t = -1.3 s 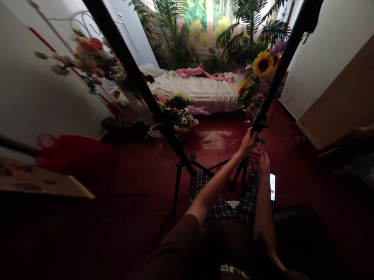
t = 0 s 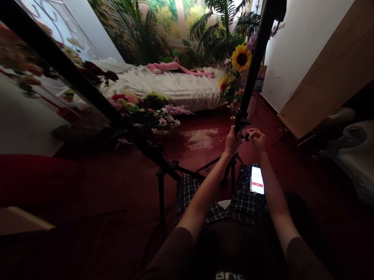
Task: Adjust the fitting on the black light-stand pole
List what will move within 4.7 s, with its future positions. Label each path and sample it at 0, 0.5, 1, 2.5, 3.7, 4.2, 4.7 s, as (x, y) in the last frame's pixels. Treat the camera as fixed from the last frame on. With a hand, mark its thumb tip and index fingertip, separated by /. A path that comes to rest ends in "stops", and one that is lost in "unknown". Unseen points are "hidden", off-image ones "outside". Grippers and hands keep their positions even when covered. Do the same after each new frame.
black light-stand pole: (122, 123) (122, 123) (122, 123) (122, 123) (122, 123) (122, 123) (110, 129)
black light-stand pole: (241, 120) (241, 120) (251, 79) (248, 95) stops
left hand: (240, 130)/(239, 129) (243, 133)/(237, 125) (242, 131)/(238, 128) (241, 132)/(238, 131) (189, 168)/(192, 170) (139, 141)/(146, 140) unknown
right hand: (248, 132)/(249, 138) (227, 129)/(229, 128) (231, 109)/(232, 115) (246, 132)/(245, 127) (242, 151)/(243, 149) (212, 158)/(209, 155) (163, 148)/(171, 154)

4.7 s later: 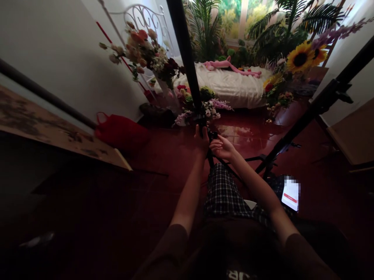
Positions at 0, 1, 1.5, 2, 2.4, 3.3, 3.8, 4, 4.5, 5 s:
black light-stand pole: (203, 115) (193, 120) (190, 102) (189, 91) (192, 88) stops
right hand: (216, 136)/(222, 142) (189, 120)/(196, 115) (185, 104)/(193, 103) (185, 95)/(192, 83) (212, 136)/(215, 130) (212, 136)/(216, 139) (225, 142)/(223, 144) (253, 143)/(249, 143) (291, 149)/(285, 150) (300, 150)/(289, 151)

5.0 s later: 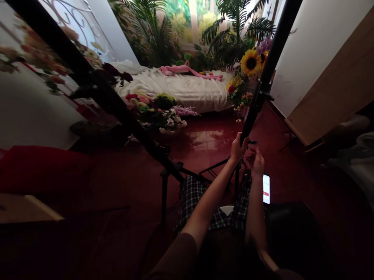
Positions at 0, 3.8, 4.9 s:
black light-stand pole: (259, 97) (250, 125) (250, 126)

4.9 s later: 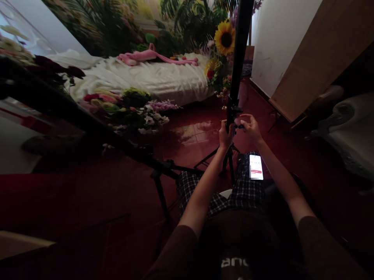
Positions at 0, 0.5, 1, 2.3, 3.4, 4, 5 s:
black light-stand pole: (35, 92) (35, 92) (35, 92) (65, 96) (105, 129) (104, 136) (108, 141)
left hand: (232, 124)/(231, 124) (232, 124)/(230, 124) (208, 144)/(212, 146) (124, 140)/(133, 142) (133, 138)/(120, 137) (132, 140)/(128, 139) (128, 139)/(127, 138)
right hand: (241, 120)/(241, 118) (241, 122)/(237, 121) (245, 133)/(239, 140) (142, 157)/(151, 153) (89, 134)/(75, 115) (110, 142)/(88, 120) (139, 155)/(152, 149)

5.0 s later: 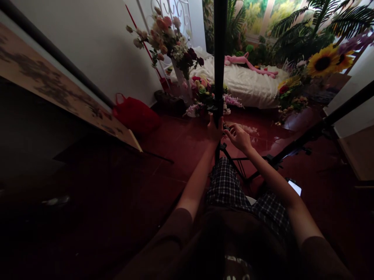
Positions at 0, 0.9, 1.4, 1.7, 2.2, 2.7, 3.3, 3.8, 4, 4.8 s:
black light-stand pole: (318, 130) (318, 130) (318, 130) (317, 131) (318, 132) (319, 131) (324, 131) (320, 131) (321, 132) (369, 90)
left hand: (222, 116)/(219, 115) (225, 144)/(219, 139) (289, 149)/(286, 142) (300, 143)/(297, 139) stops
right hand: (224, 130)/(228, 130) (275, 147)/(270, 148) unknown

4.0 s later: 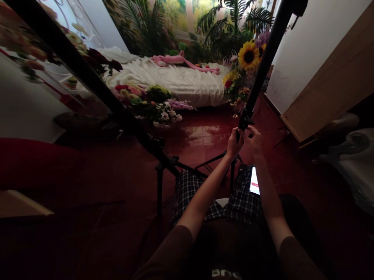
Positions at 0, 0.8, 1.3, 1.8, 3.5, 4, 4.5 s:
black light-stand pole: (125, 119) (125, 119) (125, 119) (125, 119) (125, 119) (127, 127) (119, 130)
black light-stand pole: (245, 121) (263, 75) (261, 79) stops
left hand: (243, 133)/(241, 129) (244, 133)/(242, 129) (244, 133)/(242, 129) (244, 133)/(242, 130) (144, 150)/(142, 147) (143, 133)/(150, 135) unknown
right hand: (241, 130)/(243, 127) (258, 120)/(255, 115) (250, 144)/(251, 134) (251, 137)/(249, 137) (232, 147)/(228, 146) (183, 143)/(178, 146) (160, 140)/(158, 146)

